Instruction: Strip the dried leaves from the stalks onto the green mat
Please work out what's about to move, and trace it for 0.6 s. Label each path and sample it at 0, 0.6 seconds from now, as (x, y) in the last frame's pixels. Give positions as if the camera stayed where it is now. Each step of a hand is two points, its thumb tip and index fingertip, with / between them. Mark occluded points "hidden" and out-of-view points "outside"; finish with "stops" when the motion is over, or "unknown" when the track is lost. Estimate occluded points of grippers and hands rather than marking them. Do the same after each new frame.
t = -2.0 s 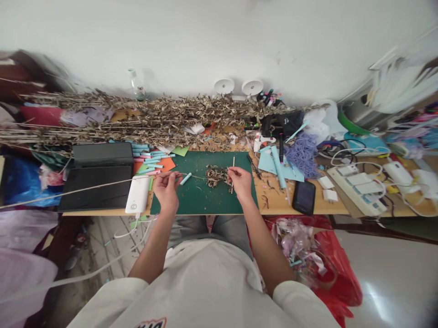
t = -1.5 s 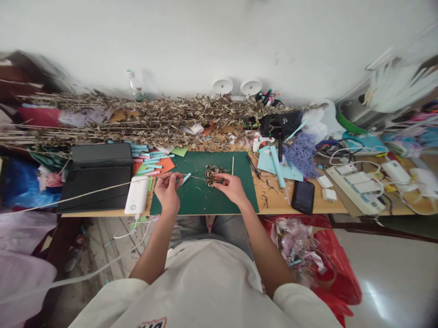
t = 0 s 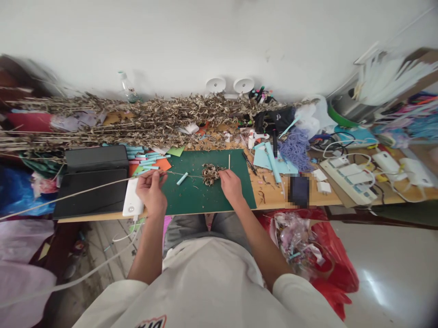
thin, nearly bare dried stalk: (108, 183) (116, 179)
left hand: (157, 172)/(154, 172) (173, 173)/(170, 172)
right hand: (222, 176)/(217, 172) (207, 189)/(206, 175)

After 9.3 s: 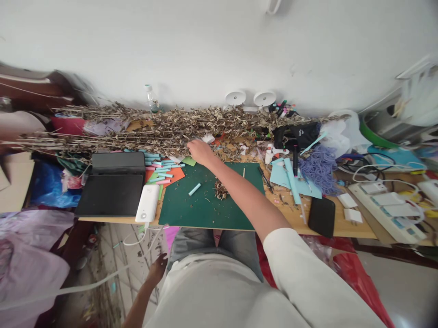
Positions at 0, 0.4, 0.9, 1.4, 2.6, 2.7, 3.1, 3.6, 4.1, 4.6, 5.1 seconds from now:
long dried stalk with leaves: hidden (187, 146) (207, 131) (245, 122) (276, 236) (281, 246) (283, 254) (280, 258) (285, 264) stops
right hand: (192, 148)/(190, 149) (190, 145)/(192, 147) (211, 127)/(211, 129) (251, 124)/(248, 124) unknown

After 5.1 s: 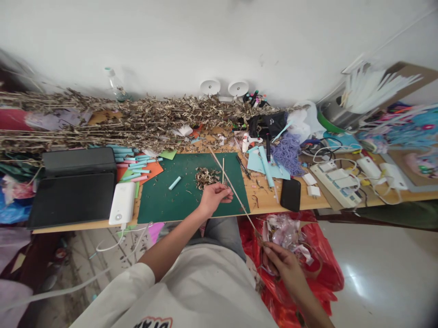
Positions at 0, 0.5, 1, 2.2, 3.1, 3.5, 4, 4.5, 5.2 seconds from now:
long dried stalk with leaves: (261, 240) (256, 235) (253, 237) (239, 218) (235, 208) (230, 199) (226, 194) (227, 191) (223, 191)
left hand: (234, 190)/(230, 193) (202, 176)/(203, 172) (213, 166)/(212, 171) (226, 190)/(228, 187) (207, 179)/(210, 173) (230, 192)/(232, 193) (220, 180)/(220, 181) (219, 179)/(220, 176) (214, 179)/(216, 177)
right hand: (265, 247)/(258, 245) (260, 245)/(254, 241) (258, 244)/(251, 241) (243, 223)/(236, 219) (239, 213)/(234, 210) (234, 208)/(231, 201) (241, 221)/(239, 218) (243, 219)/(241, 223) (238, 217)/(235, 220)

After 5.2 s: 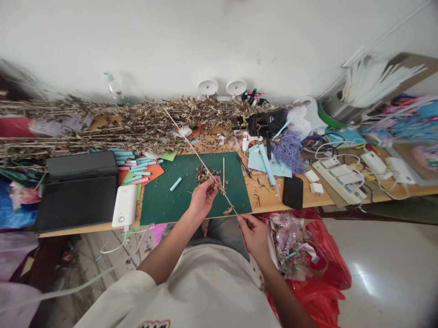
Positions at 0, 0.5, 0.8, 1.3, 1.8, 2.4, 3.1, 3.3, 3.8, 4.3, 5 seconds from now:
long dried stalk with leaves: (223, 190) (222, 189) (222, 190) (222, 190) (221, 189) (221, 188) (221, 188) (223, 186) (220, 181) (223, 180) (218, 172)
left hand: (214, 180)/(216, 178) (213, 180)/(214, 178) (213, 181)/(214, 178) (214, 181)/(214, 178) (215, 179)/(216, 177) (214, 179)/(214, 180) (218, 184)/(217, 185) (218, 185)/(217, 182) (209, 177)/(211, 173) (222, 183)/(222, 182) (223, 189)/(222, 182)
right hand: (239, 217)/(237, 219) (238, 217)/(235, 220) (238, 218)/(235, 221) (237, 217)/(234, 220) (238, 217)/(235, 219) (237, 216)/(234, 218) (236, 215)/(234, 217) (239, 214)/(236, 215) (237, 211)/(235, 211) (237, 209)/(235, 209) (234, 203)/(231, 204)

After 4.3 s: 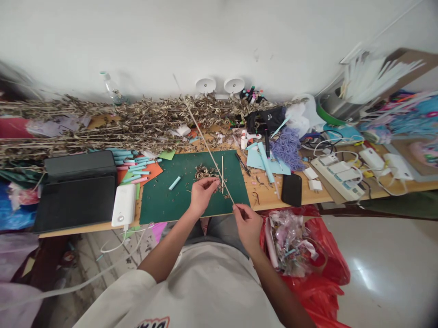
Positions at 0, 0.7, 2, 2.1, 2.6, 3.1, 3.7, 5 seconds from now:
long dried stalk with leaves: (221, 179) (217, 171) (197, 163) (188, 154) (184, 161) (177, 162) (165, 158) (167, 158)
left hand: (220, 182)/(220, 180) (221, 188)/(221, 181) (213, 175)/(215, 175) (206, 170)/(208, 170) (210, 178)/(210, 177) (201, 173)/(201, 172) (190, 169)/(190, 168) (191, 173)/(191, 170)
right hand: (236, 207)/(234, 208) (232, 201)/(230, 202) (233, 186)/(226, 185) (232, 188)/(226, 186) (211, 186)/(209, 183) (208, 176)/(203, 178) (215, 170)/(211, 171) (211, 168)/(210, 167)

